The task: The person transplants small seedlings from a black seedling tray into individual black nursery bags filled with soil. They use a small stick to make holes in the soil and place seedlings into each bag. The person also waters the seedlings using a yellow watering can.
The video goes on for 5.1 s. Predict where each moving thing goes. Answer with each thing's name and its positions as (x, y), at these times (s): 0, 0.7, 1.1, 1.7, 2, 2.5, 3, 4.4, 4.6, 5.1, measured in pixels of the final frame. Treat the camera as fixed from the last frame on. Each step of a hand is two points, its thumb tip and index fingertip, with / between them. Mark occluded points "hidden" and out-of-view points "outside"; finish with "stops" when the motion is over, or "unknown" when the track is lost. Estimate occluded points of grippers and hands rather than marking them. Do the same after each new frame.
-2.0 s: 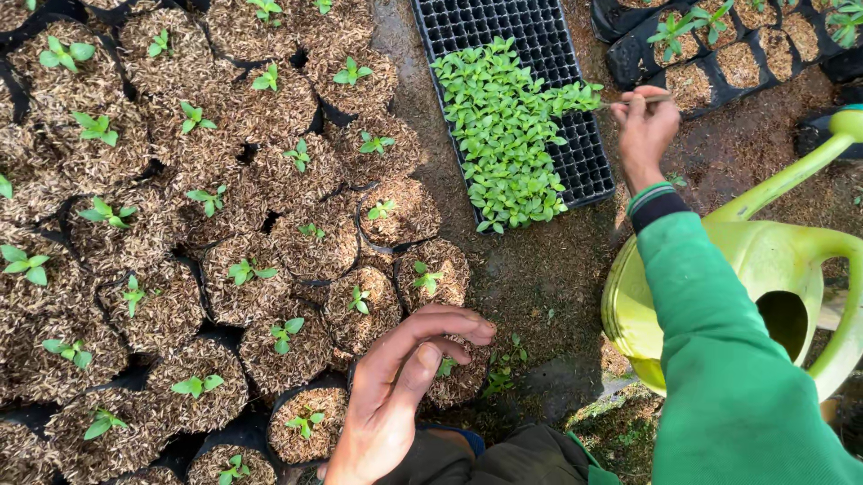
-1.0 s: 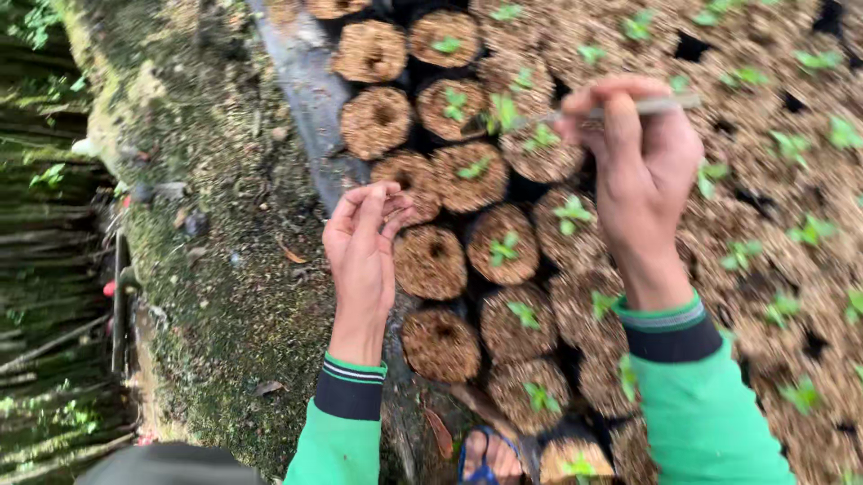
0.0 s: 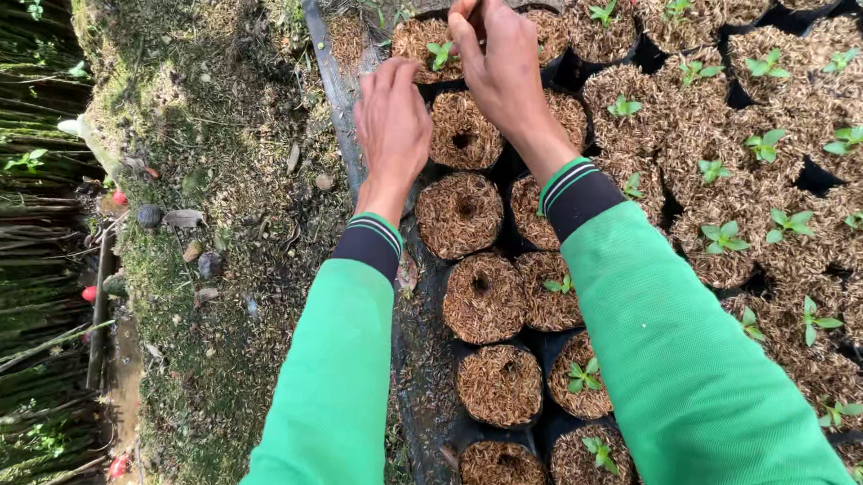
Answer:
small metal fork: (475, 16) (495, 22) (617, 24) outside outside outside outside (596, 186) (522, 110) (503, 104)
small green seedling: hidden hidden hidden hidden hidden outside outside (518, 166) (474, 125) (467, 124)
left hand: (411, 88)/(413, 63) (425, 106)/(421, 47) (437, 129)/(422, 97) outside outside outside outside (433, 212)/(439, 206) (433, 174)/(435, 161) (451, 175)/(453, 147)
right hand: (453, 13)/(455, 20) (479, 22)/(479, 20) (595, 20)/(583, 12) outside outside outside outside (600, 171)/(589, 165) (506, 104)/(507, 106) (484, 111)/(487, 111)

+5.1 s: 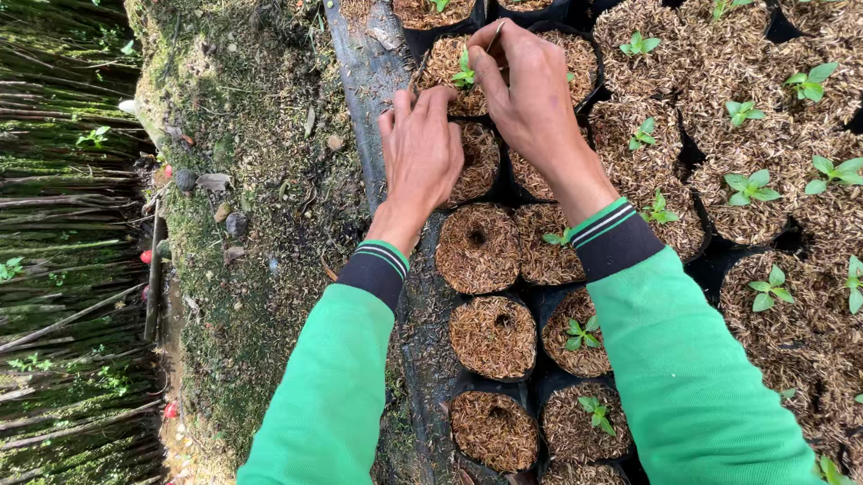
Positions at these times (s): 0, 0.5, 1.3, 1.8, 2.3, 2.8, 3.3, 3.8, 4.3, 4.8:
small metal fork: (494, 40) (513, 65) outside outside outside outside outside (531, 224) (479, 130) (515, 128)
small green seedling: hidden hidden hidden outside outside outside outside (476, 194) (454, 134) (465, 131)
left hand: (449, 126)/(450, 97) (450, 124)/(457, 92) outside outside outside outside (534, 399)/(543, 378) (422, 219)/(425, 210) (426, 178)/(438, 149) (437, 178)/(457, 153)
right hand: (474, 48)/(477, 49) (497, 62)/(500, 54) outside outside outside outside outside (535, 219)/(528, 207) (458, 128)/(463, 125) (488, 128)/(490, 122)

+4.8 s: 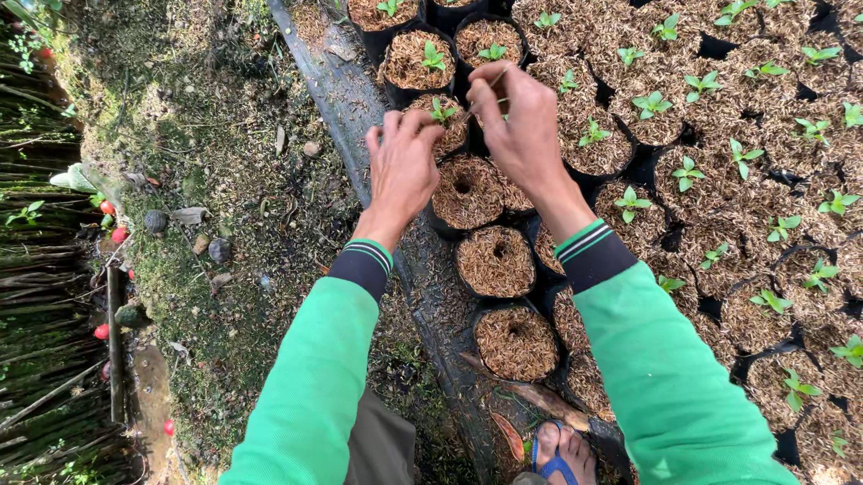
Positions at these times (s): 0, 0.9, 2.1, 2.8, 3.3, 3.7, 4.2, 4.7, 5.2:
small metal fork: (494, 81) outside outside outside (552, 207) (492, 173) (518, 172) (773, 309) outside
small green seedling: hidden hidden outside outside (505, 205) (463, 190) (467, 187) (476, 194) (476, 194)
left hand: (426, 154)/(440, 129) (702, 297)/(712, 264) outside (567, 332)/(568, 312) (459, 245)/(453, 235) (439, 223)/(451, 204) (437, 218)/(449, 193) (453, 219)/(460, 203) outside
right hand: (473, 85)/(472, 82) outside outside outside (546, 204)/(537, 198) (478, 173)/(481, 174) (502, 174)/(503, 169) (806, 326)/(790, 308) outside

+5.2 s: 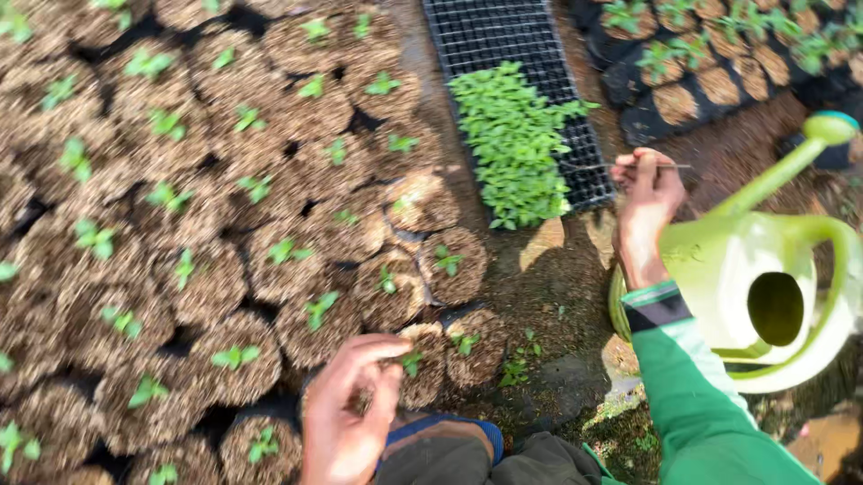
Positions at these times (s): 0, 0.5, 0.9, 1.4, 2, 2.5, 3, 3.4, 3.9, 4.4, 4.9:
small metal fork: (631, 166) (591, 121) (589, 110) (622, 119) (204, 475) outside outside outside (368, 212) (643, 102) (628, 94)
small green seedling: hidden (569, 110) (564, 109) (582, 107) outside outside outside outside outside hidden hidden
left hand: (396, 374)/(398, 350) (479, 384)/(467, 387) (464, 365)/(466, 343) (364, 389)/(371, 376) outside outside outside outside outside (431, 314)/(424, 284) (454, 351)/(459, 327)
right hand: (645, 154)/(636, 153) (604, 105)/(595, 107) (590, 99)/(584, 103) (631, 108)/(624, 103) (199, 474)/(188, 478) outside outside outside (382, 197)/(372, 194) (644, 88)/(636, 94) (632, 82)/(626, 86)

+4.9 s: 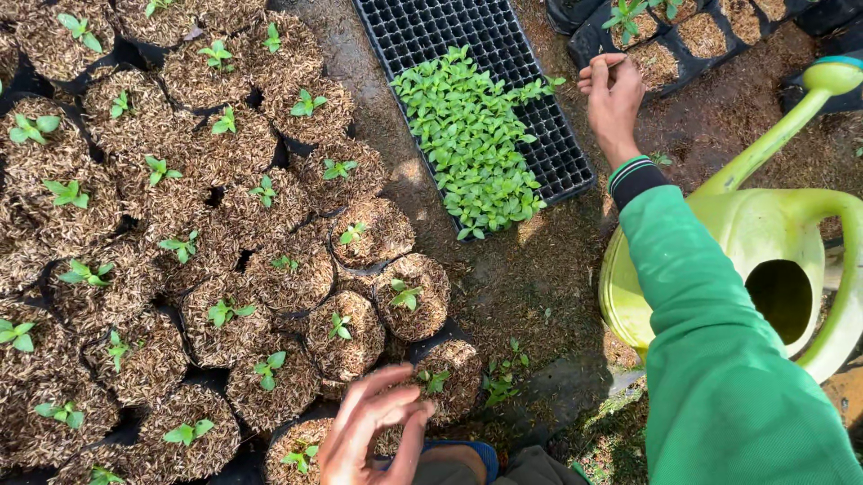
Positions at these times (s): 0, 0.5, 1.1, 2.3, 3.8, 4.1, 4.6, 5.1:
small metal fork: (596, 71) (590, 73) (579, 109) (585, 128) (542, 141) (576, 151) (290, 417) outside
black seedling tray: (468, 88) (468, 88) (470, 89) (474, 91) (488, 98) stops
small green seedling: hidden hidden hidden hidden (511, 147) (531, 142) (236, 437) outside
left hand: (416, 413)/(416, 390) (438, 434)/(426, 434) (433, 426)/(437, 417) (427, 428)/(416, 418) (423, 432)/(430, 415) (400, 432)/(405, 412) outside outside
right hand: (599, 57)/(593, 62) (590, 54)/(583, 61) (559, 116)/(571, 123) (568, 137)/(579, 132) (538, 131)/(536, 136) (580, 141)/(576, 142) (301, 417)/(296, 397) outside

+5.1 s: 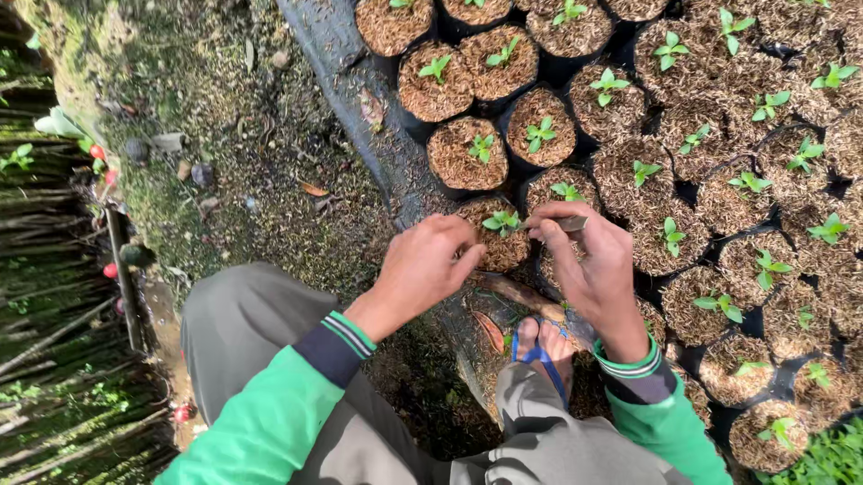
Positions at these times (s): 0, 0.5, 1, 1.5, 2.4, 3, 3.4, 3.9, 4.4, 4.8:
small metal fork: (556, 225) (542, 237) (554, 265) (570, 262) (655, 284) hidden hidden hidden hidden hidden
left hand: (477, 251)/(467, 247) (473, 267)/(479, 252) (465, 271)/(478, 239) (459, 257)/(480, 233) (494, 228)/(498, 213) outside outside outside unknown
right hand: (547, 221)/(541, 211) (531, 238)/(532, 225) (549, 269)/(550, 254) (566, 267)/(567, 255) (674, 300)/(675, 289) outside outside outside outside outside

